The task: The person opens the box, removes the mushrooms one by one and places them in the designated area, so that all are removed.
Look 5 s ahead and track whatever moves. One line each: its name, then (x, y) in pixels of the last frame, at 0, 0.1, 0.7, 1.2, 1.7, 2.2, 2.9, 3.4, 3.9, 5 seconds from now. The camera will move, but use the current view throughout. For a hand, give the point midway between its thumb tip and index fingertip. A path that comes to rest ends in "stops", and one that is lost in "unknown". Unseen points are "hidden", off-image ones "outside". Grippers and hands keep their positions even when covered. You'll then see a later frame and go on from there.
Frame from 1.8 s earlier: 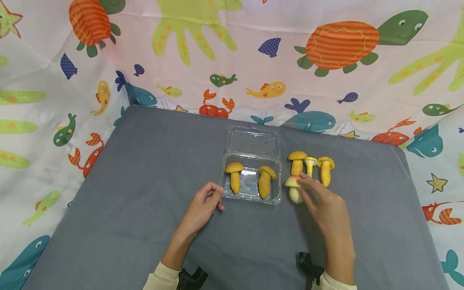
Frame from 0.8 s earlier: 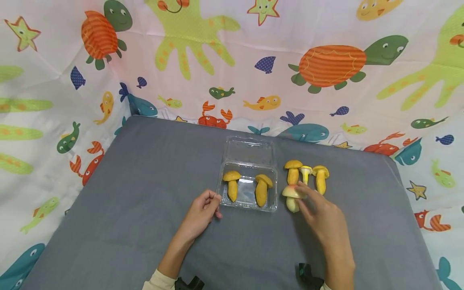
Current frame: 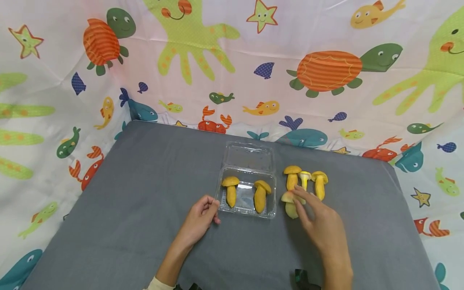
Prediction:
right hand: (295, 196) (293, 195) (283, 189) (273, 185) (266, 185) (263, 184) (261, 185) (258, 185) (258, 185) (258, 180)

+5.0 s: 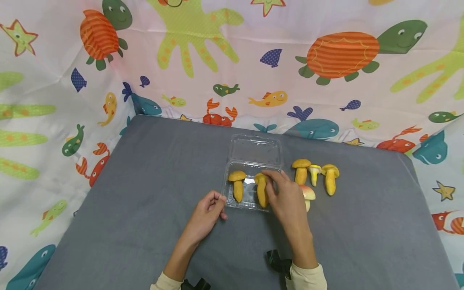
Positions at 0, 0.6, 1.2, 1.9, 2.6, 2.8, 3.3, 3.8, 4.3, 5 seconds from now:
yellow toy mushroom with thick stem: (262, 189) (264, 187) (270, 184) (284, 182) (305, 182) (311, 183) (323, 183) (329, 188) (330, 194) (323, 198)
right hand: (266, 175) (267, 173) (274, 171) (289, 167) (312, 167) (319, 168) (332, 170) (337, 176) (336, 180) (329, 184)

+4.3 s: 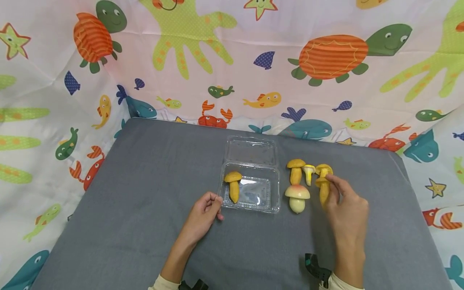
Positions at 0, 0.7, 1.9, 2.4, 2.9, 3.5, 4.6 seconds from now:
yellow toy mushroom with thick stem: (324, 193) (318, 197) (312, 200) stops
right hand: (330, 179) (322, 183) (317, 185) (317, 186) (323, 184) (317, 173) (293, 163)

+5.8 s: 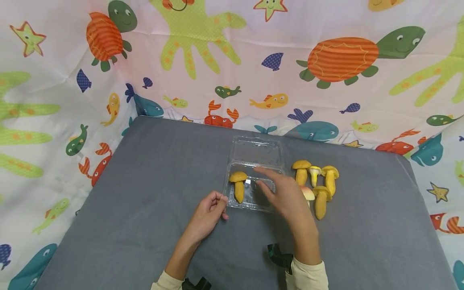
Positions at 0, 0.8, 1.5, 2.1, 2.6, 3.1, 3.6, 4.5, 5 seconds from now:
yellow toy mushroom with slimmer stem: (239, 186) (239, 186) (240, 187) (239, 188) (242, 185) (242, 186) (246, 183) (272, 178) (280, 175)
right hand: (257, 176) (243, 178) (244, 178) (241, 177) (243, 175) (244, 177) (248, 174) (276, 169) (286, 165)

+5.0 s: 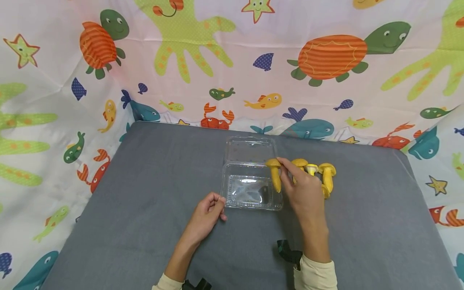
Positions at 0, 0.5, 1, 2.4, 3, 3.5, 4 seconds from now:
yellow toy mushroom with slimmer stem: (276, 174) (296, 173) (313, 177) (342, 196) (341, 200) stops
right hand: (281, 164) (304, 164) (322, 169) (350, 187) (348, 191) stops

